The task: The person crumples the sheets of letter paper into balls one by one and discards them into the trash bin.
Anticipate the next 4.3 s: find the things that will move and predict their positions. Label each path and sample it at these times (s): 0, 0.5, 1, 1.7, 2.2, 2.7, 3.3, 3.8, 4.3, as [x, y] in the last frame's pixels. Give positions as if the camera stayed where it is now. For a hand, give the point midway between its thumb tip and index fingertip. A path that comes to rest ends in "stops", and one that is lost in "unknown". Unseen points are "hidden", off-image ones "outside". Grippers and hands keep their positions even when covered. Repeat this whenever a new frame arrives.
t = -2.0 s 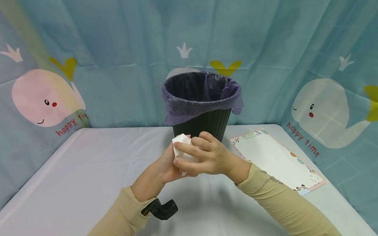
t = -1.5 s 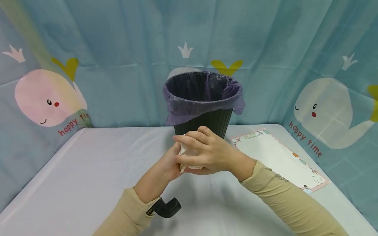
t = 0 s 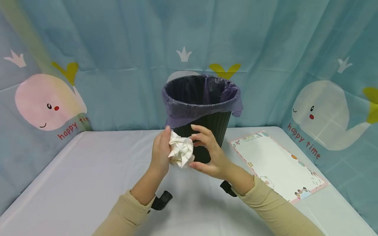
crumpled white paper ball with yellow-green print: [181, 150] [194, 149] [196, 161] [197, 149] [193, 150] [195, 157] [194, 161] [194, 158] [198, 163]
left hand: [170, 135] [188, 143] [192, 161] [191, 150] [183, 154] [187, 160] [187, 166] [185, 159] [189, 162]
right hand: [185, 154] [191, 155] [190, 168] [192, 155] [195, 151] [193, 158] [192, 166] [192, 157] [195, 168]

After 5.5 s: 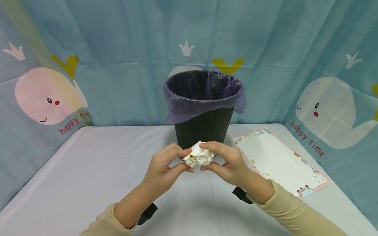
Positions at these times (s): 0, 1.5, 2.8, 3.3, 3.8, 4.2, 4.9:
crumpled white paper ball with yellow-green print: [198, 155] [199, 149] [196, 157] [194, 145] [194, 145] [195, 142] [198, 143]
left hand: [189, 163] [189, 151] [190, 159] [188, 146] [187, 144] [185, 142] [188, 144]
right hand: [197, 160] [196, 154] [195, 162] [197, 154] [198, 149] [200, 144] [202, 146]

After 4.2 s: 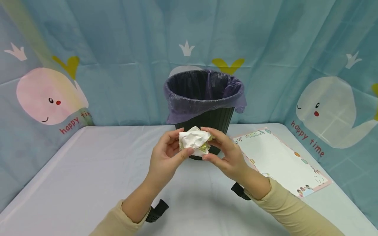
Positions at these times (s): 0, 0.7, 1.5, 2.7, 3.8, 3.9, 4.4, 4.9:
crumpled white paper ball with yellow-green print: [196, 142] [198, 142] [202, 141] [204, 147] [201, 149] [200, 149] [197, 142] [203, 152]
left hand: [185, 142] [188, 144] [192, 144] [194, 150] [193, 150] [191, 149] [192, 143] [196, 155]
right hand: [200, 144] [202, 145] [207, 146] [203, 141] [206, 150] [205, 150] [200, 148] [203, 159]

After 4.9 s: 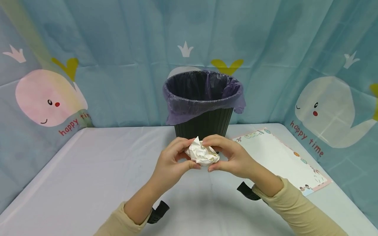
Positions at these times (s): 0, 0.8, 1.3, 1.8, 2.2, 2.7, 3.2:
crumpled white paper ball with yellow-green print: [202, 153] [199, 155] [212, 145] [216, 146] [218, 144] [224, 120] hidden
left hand: [195, 155] [192, 156] [169, 98] [165, 81] [166, 84] [165, 85] unknown
right hand: [202, 159] [196, 161] [211, 147] [217, 149] [218, 147] [225, 120] unknown

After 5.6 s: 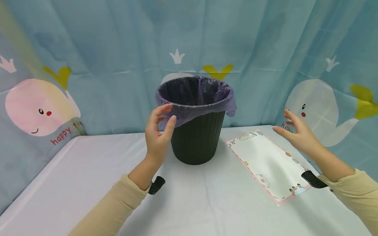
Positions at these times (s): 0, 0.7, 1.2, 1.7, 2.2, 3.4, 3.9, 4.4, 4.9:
pink-bordered letter paper: [272, 165] [272, 165] [272, 165] [272, 164] [270, 170] [255, 179] [242, 184] [223, 169] [202, 163]
left hand: [169, 112] [216, 149] [229, 154] [242, 158] [242, 162] [241, 165] [234, 175] [215, 162] [202, 154]
right hand: [278, 118] [287, 159] [284, 167] [280, 170] [280, 176] [260, 185] [242, 184] [227, 166] [203, 157]

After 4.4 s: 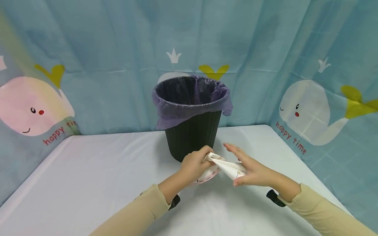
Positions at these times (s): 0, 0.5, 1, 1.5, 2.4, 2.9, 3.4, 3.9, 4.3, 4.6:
pink-bordered letter paper: [220, 168] [200, 162] [187, 152] [186, 154] [192, 141] [192, 155] [191, 152] [192, 167] [194, 166] [190, 153]
left hand: [212, 161] [200, 153] [185, 142] [179, 142] [180, 134] [180, 150] [176, 152] [178, 154] [182, 153] [183, 149]
right hand: [224, 164] [200, 156] [184, 157] [182, 158] [194, 146] [191, 150] [195, 144] [201, 170] [196, 172] [196, 155]

